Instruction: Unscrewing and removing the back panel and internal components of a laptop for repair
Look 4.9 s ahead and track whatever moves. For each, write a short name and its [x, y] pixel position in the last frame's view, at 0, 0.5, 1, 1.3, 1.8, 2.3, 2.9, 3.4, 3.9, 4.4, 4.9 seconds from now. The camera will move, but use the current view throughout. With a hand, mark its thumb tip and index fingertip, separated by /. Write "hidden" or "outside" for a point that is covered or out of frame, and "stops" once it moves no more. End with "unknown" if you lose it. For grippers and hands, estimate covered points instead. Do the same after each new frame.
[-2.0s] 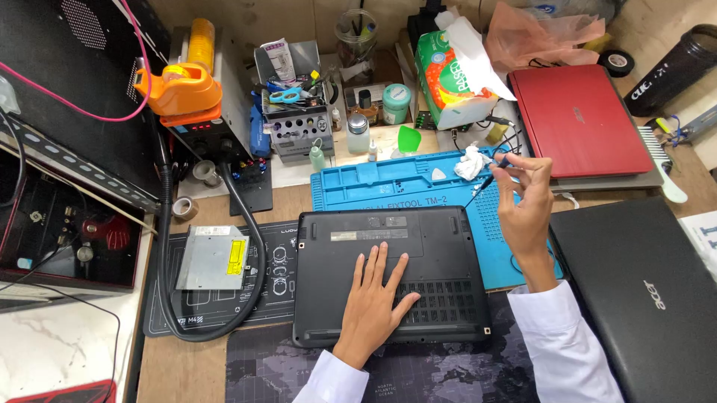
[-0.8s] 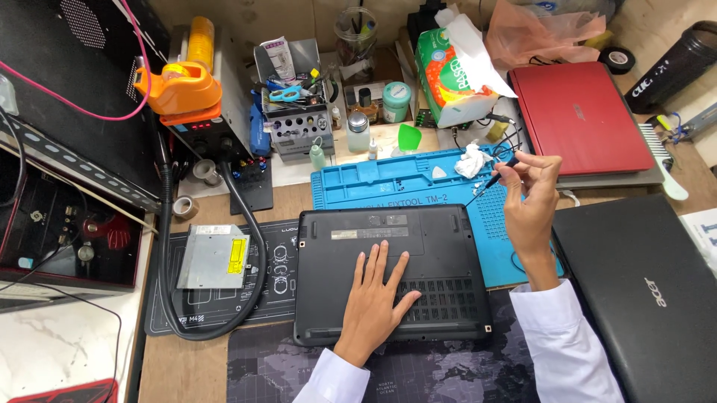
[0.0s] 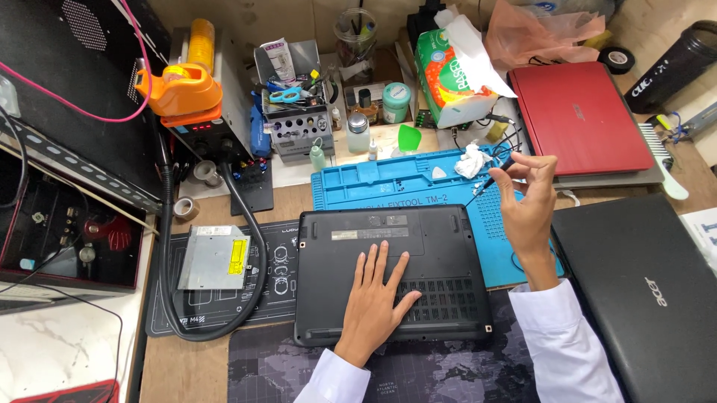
black-handled precision screwdriver: [490, 181] [488, 180] [485, 180] [485, 180] [470, 234] [451, 243] stops
right hand: [492, 171]/[517, 160] [497, 168]/[513, 156] [490, 173]/[510, 157] [485, 176]/[506, 157] [476, 206]/[493, 181] [454, 217]/[464, 193] [455, 220]/[460, 199] stops

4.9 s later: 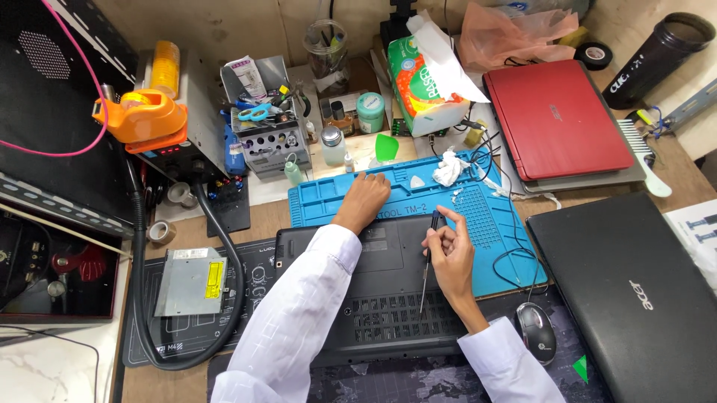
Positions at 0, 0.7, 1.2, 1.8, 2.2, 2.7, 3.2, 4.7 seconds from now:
black-handled precision screwdriver: [429, 255] [429, 257] [430, 255] [399, 257] stops
left hand: [374, 193]/[382, 189] [375, 205]/[376, 204] [337, 282]/[340, 287] [340, 289]/[342, 291] stops
right hand: [432, 232]/[437, 210] [432, 233]/[438, 210] [437, 231]/[444, 210] [423, 248]/[442, 236] stops

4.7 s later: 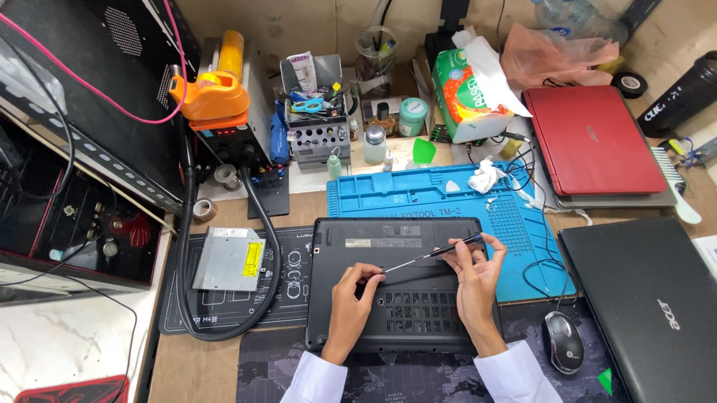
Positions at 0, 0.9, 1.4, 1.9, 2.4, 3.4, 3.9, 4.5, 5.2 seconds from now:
black-handled precision screwdriver: [435, 253] [436, 253] [453, 197] [427, 192] [430, 192] [429, 189] [428, 194] [429, 195] [422, 195]
left hand: [379, 276]/[383, 278] [379, 274]/[382, 273] [410, 295]/[394, 261] [410, 293]/[395, 261] [409, 294]/[396, 257] stops
right hand: [462, 245]/[481, 238] [463, 244]/[484, 239] [469, 190]/[493, 171] [433, 181]/[438, 163] [438, 178]/[446, 166] [435, 178]/[443, 168] [427, 179]/[444, 173] [429, 182]/[450, 174] [427, 183]/[431, 173]

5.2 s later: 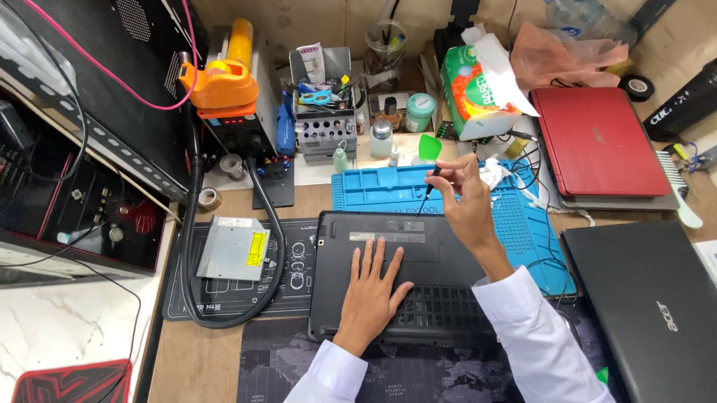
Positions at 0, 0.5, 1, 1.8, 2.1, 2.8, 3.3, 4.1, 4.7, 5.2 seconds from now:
black-handled precision screwdriver: [429, 189] [432, 189] [434, 192] [452, 224] [438, 218] [423, 206] [457, 209] [466, 382] [438, 380] [451, 367]
left hand: [412, 285]/[403, 247] [413, 284]/[404, 246] [413, 286]/[405, 248] [411, 331]/[425, 328] [403, 351]/[407, 352] [388, 322]/[401, 336] [358, 318]/[368, 334] [406, 215]/[396, 198] [431, 225]/[414, 215] [423, 227]/[416, 212]
right hand: [434, 178]/[439, 168] [434, 175]/[449, 169] [440, 183]/[448, 171] [440, 226]/[436, 220] [422, 220]/[434, 221] [399, 216]/[427, 218] [429, 214]/[447, 229] [435, 364]/[422, 356] [412, 361]/[403, 358] [439, 338]/[436, 373]

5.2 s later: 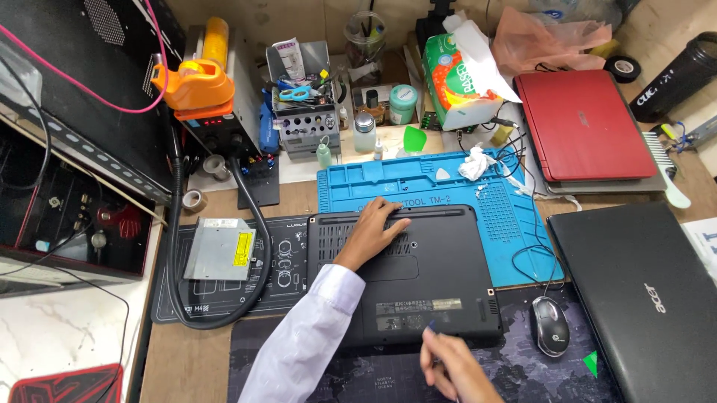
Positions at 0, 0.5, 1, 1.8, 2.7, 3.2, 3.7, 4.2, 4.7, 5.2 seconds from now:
black-handled precision screwdriver: [439, 358] [466, 233] [474, 232] [475, 232] [476, 231] [478, 232] [477, 257] [483, 298] [479, 288] [486, 271]
left hand: [408, 221]/[402, 206] [396, 244]/[394, 219] [399, 194]/[400, 189] [400, 182]/[406, 177] [399, 183]/[404, 182] [387, 182]/[402, 181] [357, 191]/[359, 203] [300, 288]/[311, 293] [324, 292]/[329, 299] [339, 297]/[338, 300]
right hand: [427, 331]/[424, 365] [500, 230]/[478, 234] [493, 235]/[487, 235] [496, 237]/[488, 235] [496, 236]/[488, 236] [497, 236]/[489, 237] [504, 237]/[481, 248] [478, 262]/[473, 288] [474, 250]/[473, 277] [497, 241]/[477, 256]

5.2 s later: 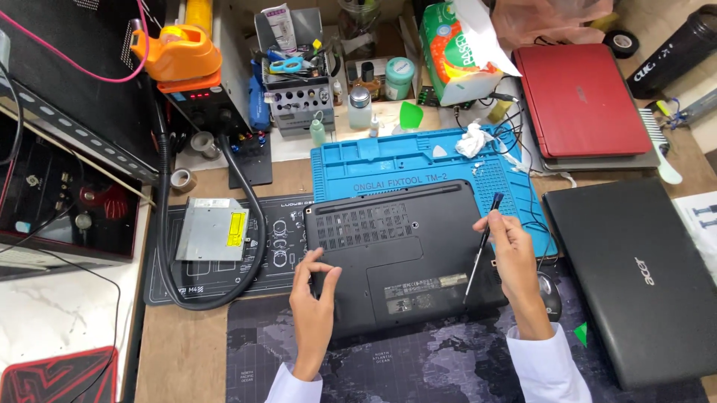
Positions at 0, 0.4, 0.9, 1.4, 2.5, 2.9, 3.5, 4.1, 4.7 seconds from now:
black-handled precision screwdriver: [483, 243] [467, 221] [452, 225] [446, 228] [452, 224] [474, 178] [429, 161] [424, 162] [431, 158]
left hand: [336, 270]/[335, 273] [372, 258]/[373, 262] [390, 258]/[395, 250] [388, 258]/[396, 251] [393, 256]/[398, 248] [388, 248]/[384, 250] [404, 255]/[393, 225] [402, 257]/[392, 223] unknown
right hand: [495, 213]/[474, 229] [492, 213]/[497, 201] [479, 220]/[483, 209] [472, 221]/[474, 209] [472, 219]/[484, 200] [489, 175]/[526, 155] [438, 156]/[451, 133] [429, 159]/[439, 138] [438, 153]/[454, 134]

